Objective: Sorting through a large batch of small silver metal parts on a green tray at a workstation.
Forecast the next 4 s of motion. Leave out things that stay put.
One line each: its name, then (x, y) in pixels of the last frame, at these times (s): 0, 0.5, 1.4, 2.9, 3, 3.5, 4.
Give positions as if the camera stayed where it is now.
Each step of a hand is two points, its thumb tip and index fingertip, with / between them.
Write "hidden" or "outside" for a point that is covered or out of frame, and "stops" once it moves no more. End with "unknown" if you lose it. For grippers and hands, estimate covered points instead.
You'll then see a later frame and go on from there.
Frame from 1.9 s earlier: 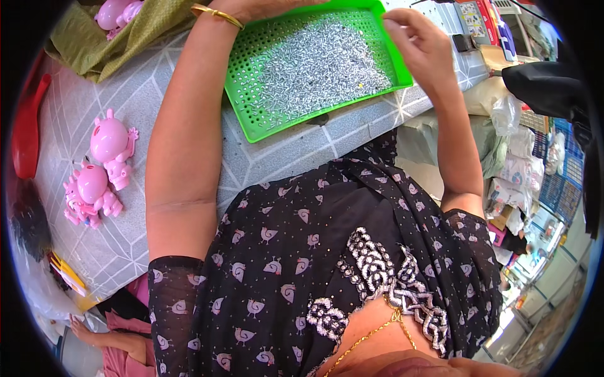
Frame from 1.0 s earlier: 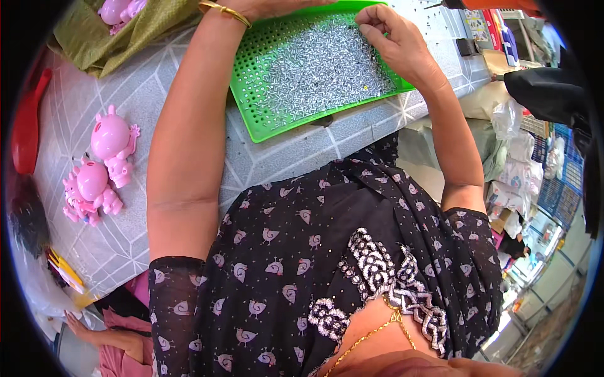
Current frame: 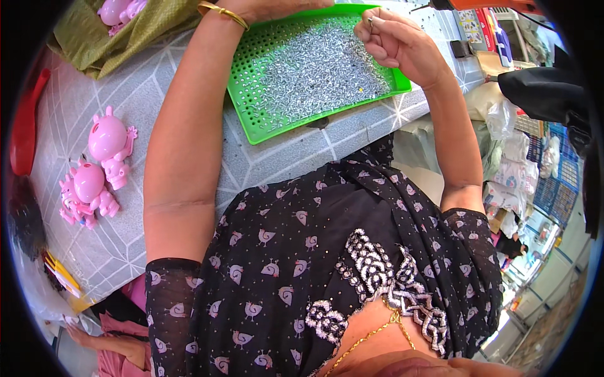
right hand: (376, 17)/(368, 26) (380, 35)/(374, 38) (358, 73)/(345, 58) (371, 60)/(373, 56) (369, 60)/(372, 56) (372, 58)/(374, 54) (373, 56)/(375, 51)

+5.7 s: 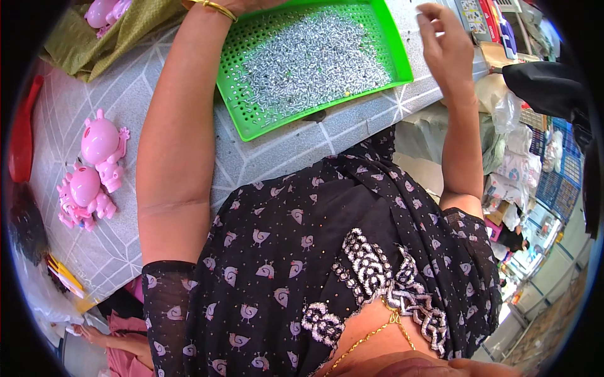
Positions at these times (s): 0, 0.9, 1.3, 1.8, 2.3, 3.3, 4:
right hand: (418, 20)/(418, 14) (372, 45)/(371, 40) (370, 49)/(372, 44) (371, 45)/(373, 41) (371, 44)/(373, 36) (384, 44)/(386, 39) (373, 36)/(380, 33)

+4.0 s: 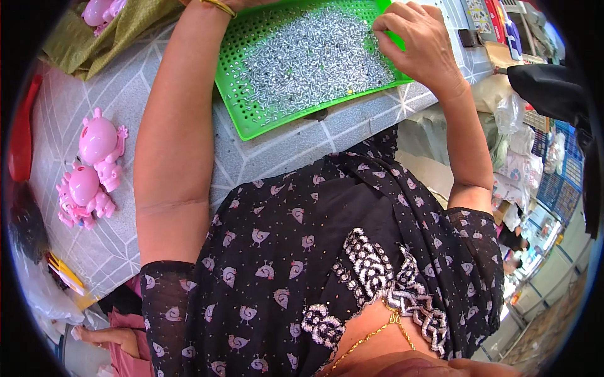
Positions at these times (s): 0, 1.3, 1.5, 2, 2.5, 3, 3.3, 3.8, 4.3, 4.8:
small silver metal part: hidden hidden hidden hidden hidden (367, 29) (389, 26) (425, 15) hidden hidden
right hand: (381, 33)/(388, 31) (382, 36)/(385, 31) (381, 36)/(384, 30) (383, 38)/(386, 33) (380, 38)/(388, 34) (381, 37)/(387, 33) (398, 34)/(404, 34) (429, 20)/(433, 19) (375, 21)/(378, 20) (366, 17)/(377, 17)

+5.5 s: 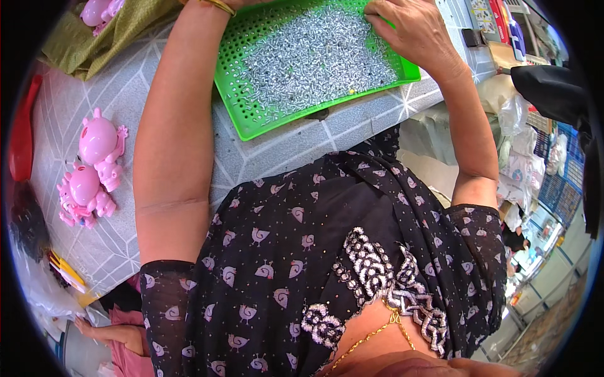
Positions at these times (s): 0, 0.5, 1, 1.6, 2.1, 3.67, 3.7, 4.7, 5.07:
right hand: (369, 14)/(376, 13) (436, 15)/(440, 17) (381, 69)/(380, 59) (372, 44)/(374, 34) (382, 62)/(385, 50) (384, 44)/(386, 38) (383, 44)/(385, 38) (377, 42)/(381, 34) (373, 29)/(380, 26)

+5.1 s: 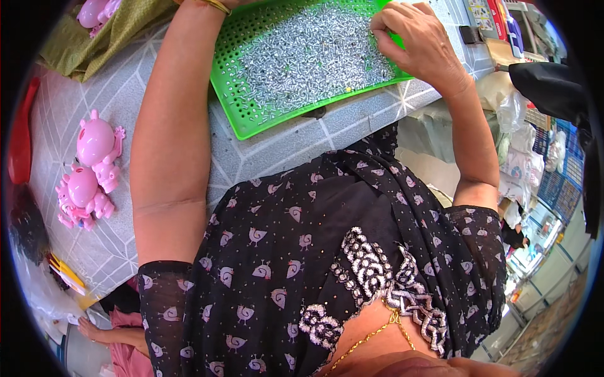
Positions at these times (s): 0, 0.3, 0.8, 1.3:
small silver metal part: hidden hidden (367, 31) (392, 22)
right hand: (368, 27)/(375, 24) (378, 29)/(383, 24) (370, 30)/(376, 25) (399, 19)/(395, 23)

